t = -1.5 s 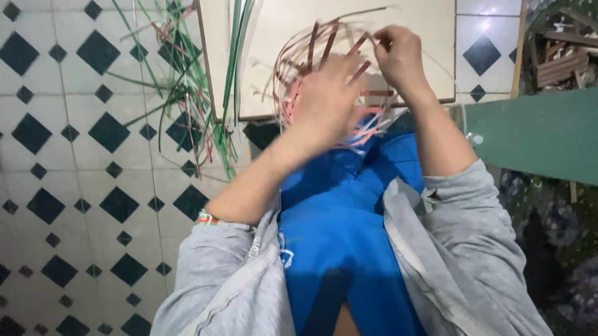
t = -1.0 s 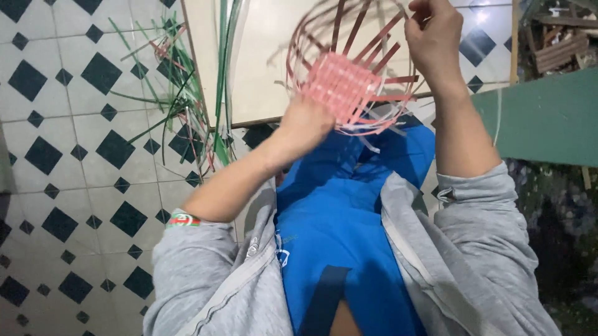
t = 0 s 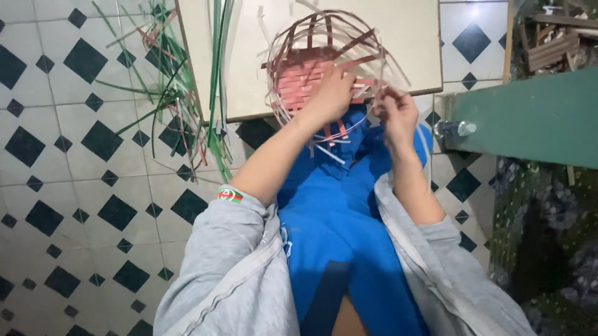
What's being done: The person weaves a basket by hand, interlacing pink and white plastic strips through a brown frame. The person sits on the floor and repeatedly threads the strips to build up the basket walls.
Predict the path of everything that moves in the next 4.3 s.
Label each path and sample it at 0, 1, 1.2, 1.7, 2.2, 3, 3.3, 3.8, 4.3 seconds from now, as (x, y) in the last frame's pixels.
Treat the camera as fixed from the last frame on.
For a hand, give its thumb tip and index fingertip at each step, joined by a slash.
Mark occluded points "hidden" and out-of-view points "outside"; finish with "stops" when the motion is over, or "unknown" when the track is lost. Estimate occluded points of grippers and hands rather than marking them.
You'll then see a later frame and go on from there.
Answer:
left hand: (354, 92)/(354, 79) (362, 92)/(359, 91) (363, 94)/(366, 84) (348, 82)/(361, 75) (346, 94)/(358, 90) (357, 91)/(363, 82) (356, 105)/(349, 101) (342, 98)/(339, 97) (360, 113)/(354, 104)
right hand: (384, 98)/(386, 88) (372, 95)/(376, 84) (351, 100)/(361, 77) (343, 101)/(349, 75) (342, 98)/(352, 68) (356, 96)/(365, 79) (357, 92)/(356, 80) (353, 94)/(353, 84) (361, 101)/(359, 89)

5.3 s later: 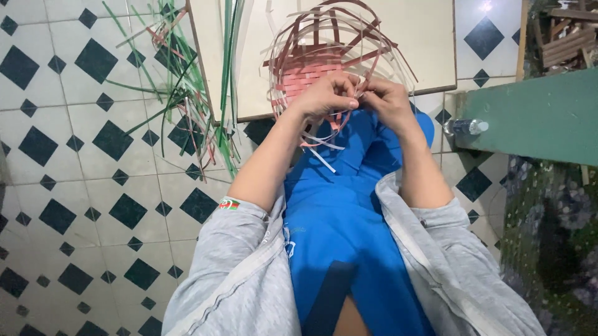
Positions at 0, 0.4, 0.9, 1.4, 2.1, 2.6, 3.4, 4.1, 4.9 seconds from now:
pink and brown woven basket: (324, 74) (326, 70) (327, 74) (328, 72) (317, 72) (324, 73) (350, 97) (355, 98) (350, 92)
left hand: (359, 109)/(353, 99) (362, 104)/(357, 94) (370, 106)/(367, 97) (382, 105)/(372, 80) (357, 68)/(357, 65) (356, 58)/(353, 64) (374, 65)/(378, 65) (379, 63)/(384, 62) (388, 61)/(382, 54)
right hand: (357, 94)/(353, 92) (360, 88)/(357, 93) (365, 92)/(362, 92) (377, 95)/(372, 95) (366, 52)/(360, 51) (372, 51)/(376, 43) (383, 68)/(384, 55) (390, 57)/(387, 54) (393, 58)/(389, 65)

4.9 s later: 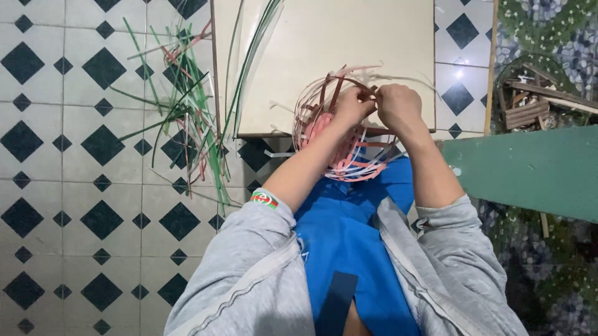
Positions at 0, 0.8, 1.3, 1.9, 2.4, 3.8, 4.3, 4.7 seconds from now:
left hand: (378, 101)/(374, 95) (374, 77)/(375, 85) (379, 77)/(376, 86) (376, 85)/(373, 85) (385, 75)/(379, 79) (370, 133)/(370, 106) (366, 140)/(366, 112) (382, 122)/(382, 97)
right hand: (383, 98)/(380, 104) (382, 99)/(379, 92) (380, 106)/(384, 95) (382, 107)/(385, 98) (381, 100)/(384, 90) (383, 101)/(386, 105) (382, 114)/(391, 101) (394, 106)/(395, 92)

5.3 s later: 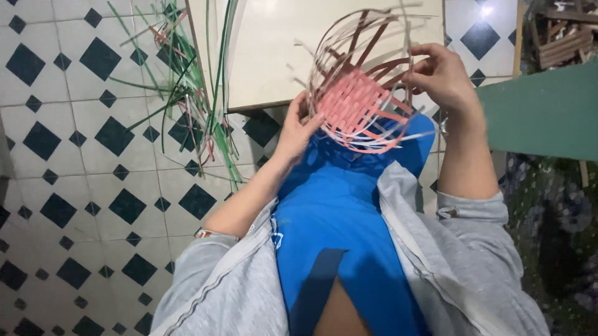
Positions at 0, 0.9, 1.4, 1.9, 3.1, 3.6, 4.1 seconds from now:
pink and brown woven basket: (359, 86) (328, 47) (322, 20) (315, 27) (315, 31) (298, 27) (296, 28)
left hand: (322, 115)/(305, 90) (354, 81)/(356, 59) (334, 63)/(339, 71) (306, 82)/(321, 80) (273, 166)/(270, 181) (272, 166)/(271, 181) (269, 170)/(274, 181)
right hand: (405, 78)/(409, 50) (383, 109)/(382, 96) (429, 62)/(428, 51) (431, 56)/(425, 57) (378, 54)/(377, 41) (357, 46)/(356, 40) (356, 48)/(356, 43)

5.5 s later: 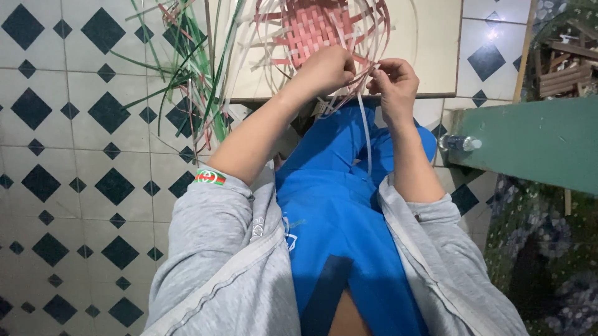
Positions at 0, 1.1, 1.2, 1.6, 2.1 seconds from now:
left hand: (350, 76)/(350, 86) (369, 91)/(365, 78) (365, 85)/(366, 78) (352, 85)/(364, 80) (363, 79)/(373, 72)
right hand: (374, 68)/(379, 64) (370, 74)/(376, 71) (376, 76)/(381, 70) (368, 46)/(367, 45) (390, 40)/(389, 33)

